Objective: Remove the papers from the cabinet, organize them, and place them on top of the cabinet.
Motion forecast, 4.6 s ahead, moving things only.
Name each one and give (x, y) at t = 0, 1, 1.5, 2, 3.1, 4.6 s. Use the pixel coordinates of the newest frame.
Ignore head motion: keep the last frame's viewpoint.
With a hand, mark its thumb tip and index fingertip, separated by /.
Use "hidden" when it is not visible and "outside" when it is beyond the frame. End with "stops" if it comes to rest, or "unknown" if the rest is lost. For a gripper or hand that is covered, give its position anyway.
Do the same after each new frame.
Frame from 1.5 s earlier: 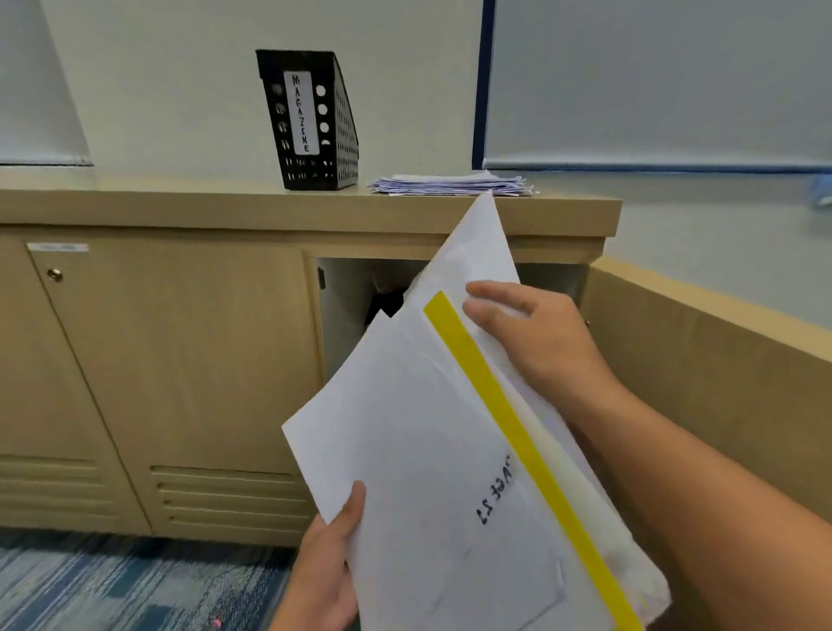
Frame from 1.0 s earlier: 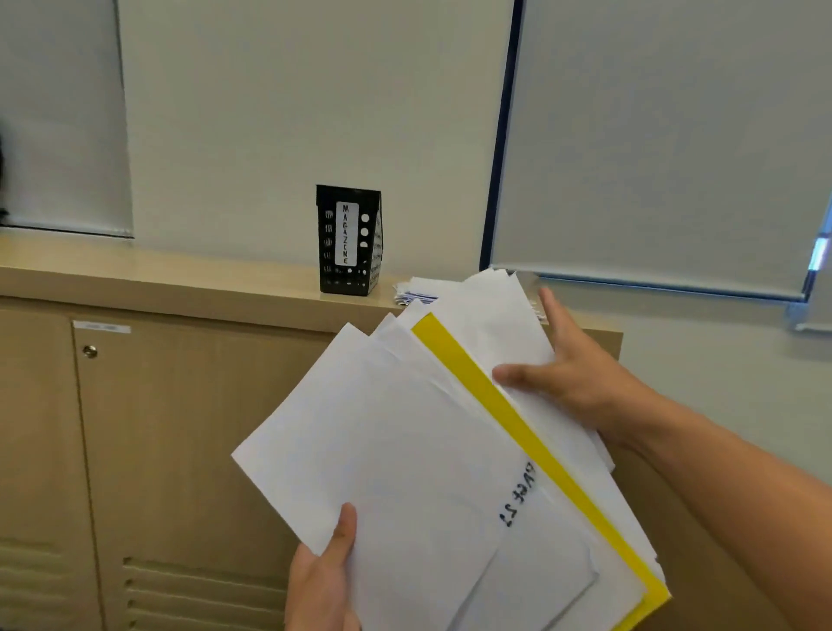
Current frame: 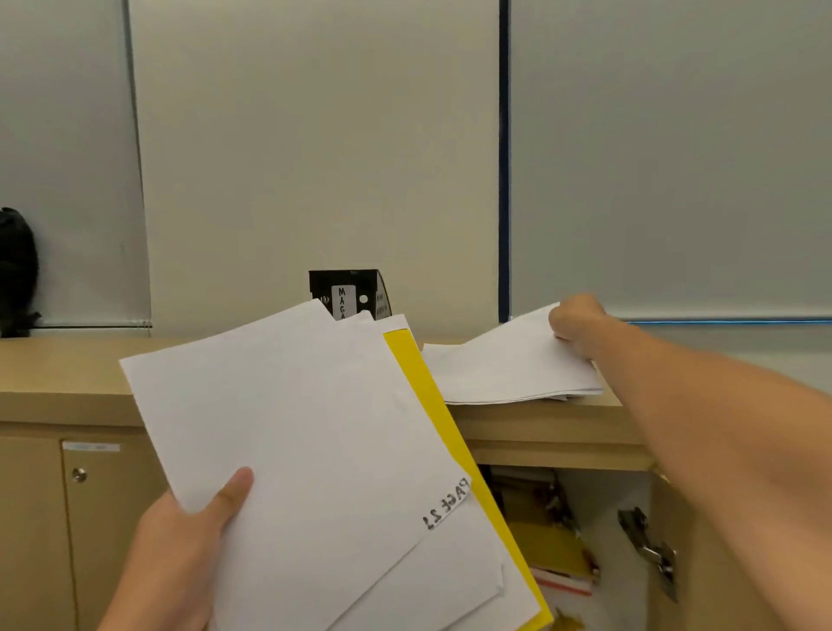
bundle of white papers with handwritten page label: (331, 488) (355, 492) (390, 475) (457, 394) (480, 315) (533, 379)
small sheaf of blank white sheets: (514, 364) (534, 370) (534, 370) (534, 370) (534, 370) hidden
yellow folder: (458, 449) (428, 355) (513, 347) (583, 319) (525, 358) (450, 359)
left hand: (246, 470)/(244, 460) (267, 492)/(257, 483) (290, 488)/(274, 471) (375, 485)/(360, 436) (411, 314)/(439, 320) (412, 239)/(425, 252)
right hand: (559, 319)/(562, 317) (406, 464)/(441, 377) (486, 485)/(503, 392) (547, 417)/(550, 377) (533, 317)/(538, 321) (503, 343)/(499, 355)

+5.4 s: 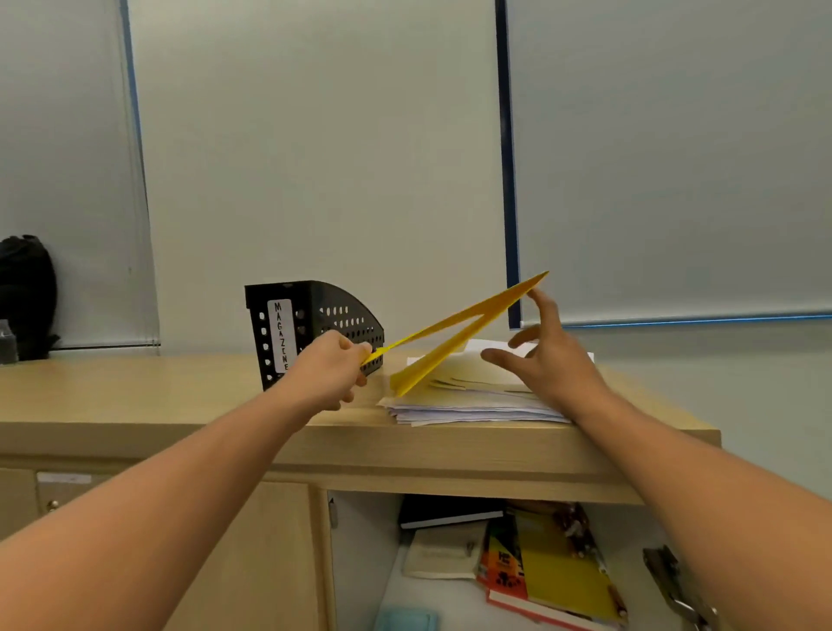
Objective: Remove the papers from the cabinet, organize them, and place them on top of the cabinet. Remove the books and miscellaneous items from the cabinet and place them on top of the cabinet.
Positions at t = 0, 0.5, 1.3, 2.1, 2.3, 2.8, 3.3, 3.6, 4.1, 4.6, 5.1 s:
yellow folder: (452, 336) (473, 316) (480, 384) hidden hidden hidden hidden hidden hidden hidden hidden
left hand: (366, 338)/(366, 363) (395, 310)/(369, 274) (380, 437)/(359, 391) outside outside outside outside outside outside outside outside
right hand: (480, 354)/(527, 289) (537, 303)/(563, 324) (562, 370)/(536, 372) outside outside outside outside outside outside outside outside

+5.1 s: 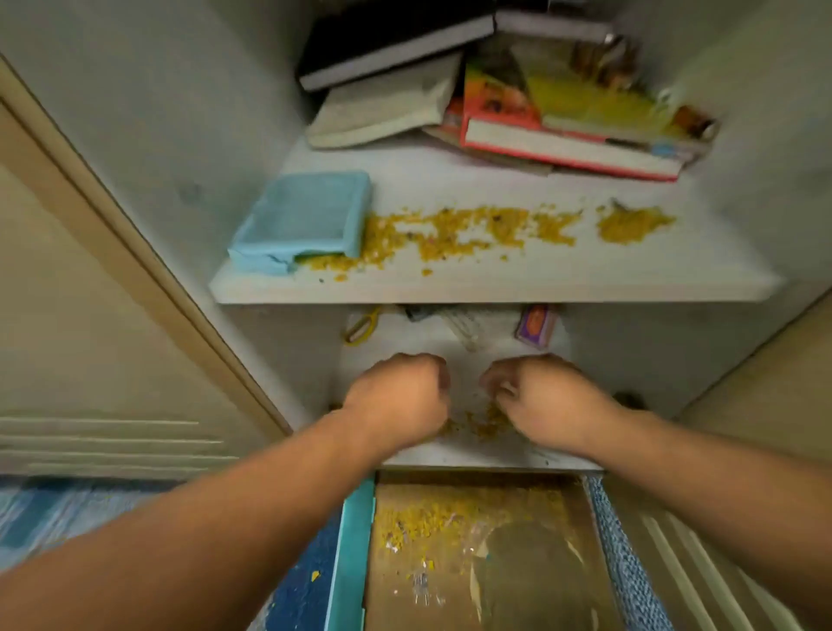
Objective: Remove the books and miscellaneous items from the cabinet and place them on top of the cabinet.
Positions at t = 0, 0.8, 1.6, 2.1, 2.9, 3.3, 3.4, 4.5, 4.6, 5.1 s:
thin yellow book: (598, 94) (598, 94) (598, 94) (558, 71) outside outside outside outside outside hidden
red-edged hardcover book: (526, 117) (526, 117) (526, 117) (531, 129) (604, 64) (636, 9) (642, 6) outside outside hidden
left hand: (442, 392)/(446, 380) (335, 106)/(350, 101) (431, 107)/(437, 58) (499, 125)/(526, 32) (513, 52)/(544, 4) outside outside outside outside unknown
right hand: (489, 389)/(477, 389) (541, 153)/(548, 91) (542, 106)/(507, 35) (552, 103)/(523, 37) outside outside outside unknown

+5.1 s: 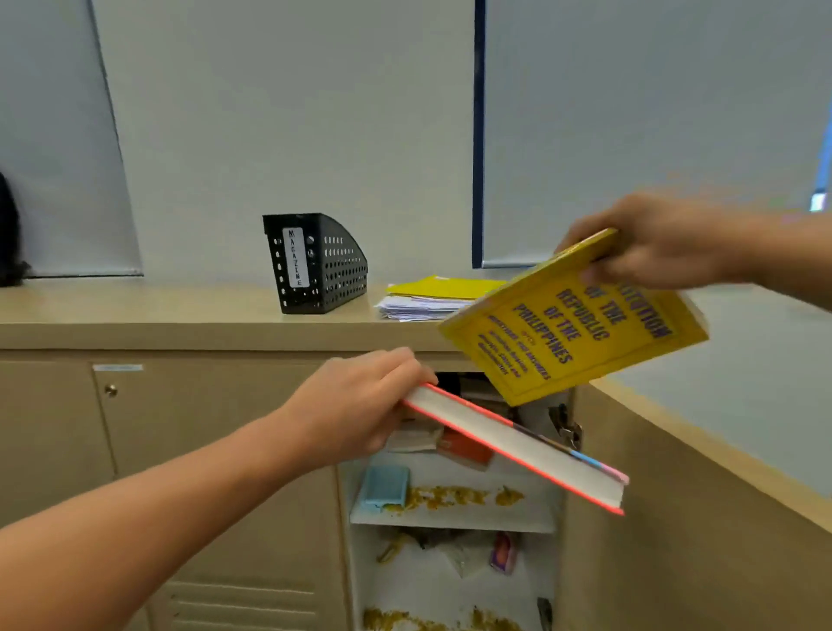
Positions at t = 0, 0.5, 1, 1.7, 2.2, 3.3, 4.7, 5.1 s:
thin yellow book: (572, 323) (383, 163) (264, 212) (228, 301) (277, 293) stops
red-edged hardcover book: (514, 440) (354, 217) (192, 249) (172, 317) (212, 311) (239, 311) stops
white paperback book: (413, 438) (413, 438) (413, 438) (413, 438) (413, 438) (413, 438) (430, 428) (435, 424)
left hand: (404, 404)/(430, 383) (243, 220)/(241, 173) (124, 229)/(85, 179) (210, 333)/(201, 304) (217, 309)/(200, 301) (369, 509)/(379, 504) (436, 452)/(438, 410) (429, 431)/(436, 413)
right hand: (594, 278)/(561, 277) (366, 160)/(352, 143) (247, 258)/(206, 206) (198, 314)/(220, 301) (252, 288)/(271, 279) (435, 536)/(409, 528) (526, 451)/(536, 435) (470, 454)/(473, 442)

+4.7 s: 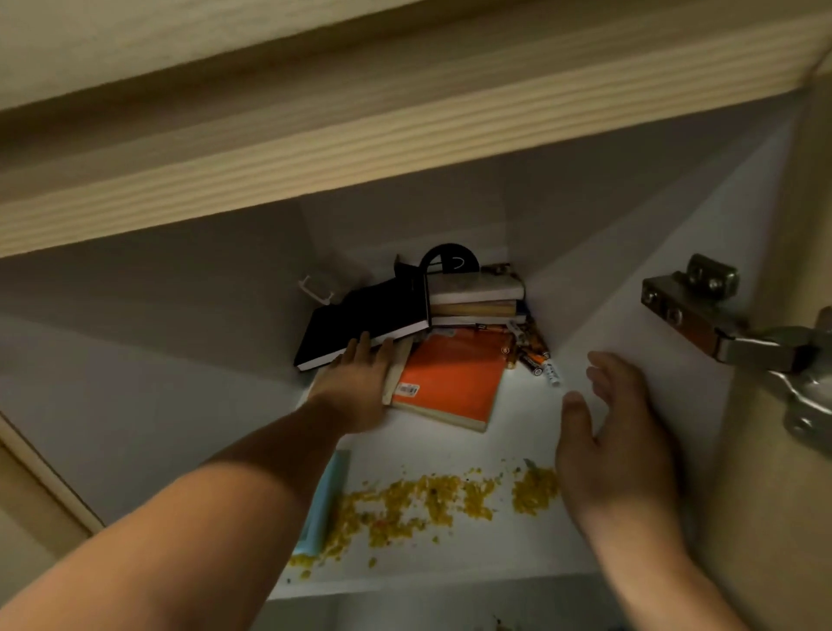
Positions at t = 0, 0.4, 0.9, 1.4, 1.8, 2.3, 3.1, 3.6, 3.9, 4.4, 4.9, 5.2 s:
white paperback book: (377, 368) (384, 360) (382, 322) (351, 306) hidden hidden hidden hidden hidden outside outside outside
orange paperback book: (452, 375) (445, 371) (451, 327) (458, 312) (437, 412) hidden outside outside outside outside outside outside
left hand: (394, 406)/(389, 333) (377, 373)/(387, 338) (340, 332)/(355, 306) (276, 374)/(307, 311) unknown
right hand: (572, 395)/(588, 353) (449, 410)/(453, 383) (468, 353)/(463, 351) (534, 336)/(484, 301) (451, 396)/(344, 354) unknown

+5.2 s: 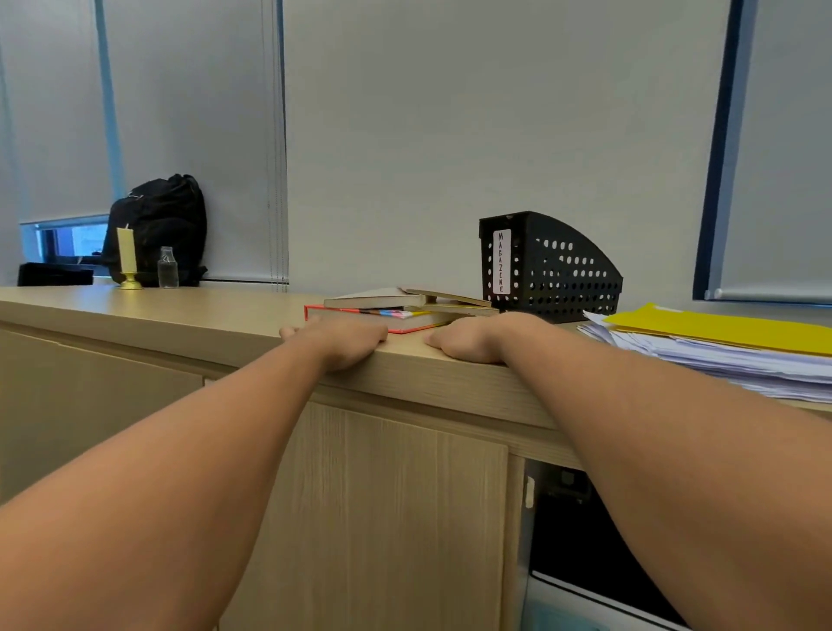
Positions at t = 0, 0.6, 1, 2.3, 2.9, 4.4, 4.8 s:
black hardcover book: (591, 553) (591, 553) (591, 553) (688, 519) outside outside outside
light blue plastic case: (572, 615) (572, 615) (572, 615) (572, 615) (572, 615) (584, 601) outside
left hand: (383, 324)/(369, 339) (451, 451)/(470, 443) outside (596, 523)/(561, 517) outside outside outside
right hand: (433, 328)/(445, 332) (578, 518)/(520, 459) outside (759, 525)/(768, 540) outside outside/(545, 549) outside/(585, 571)

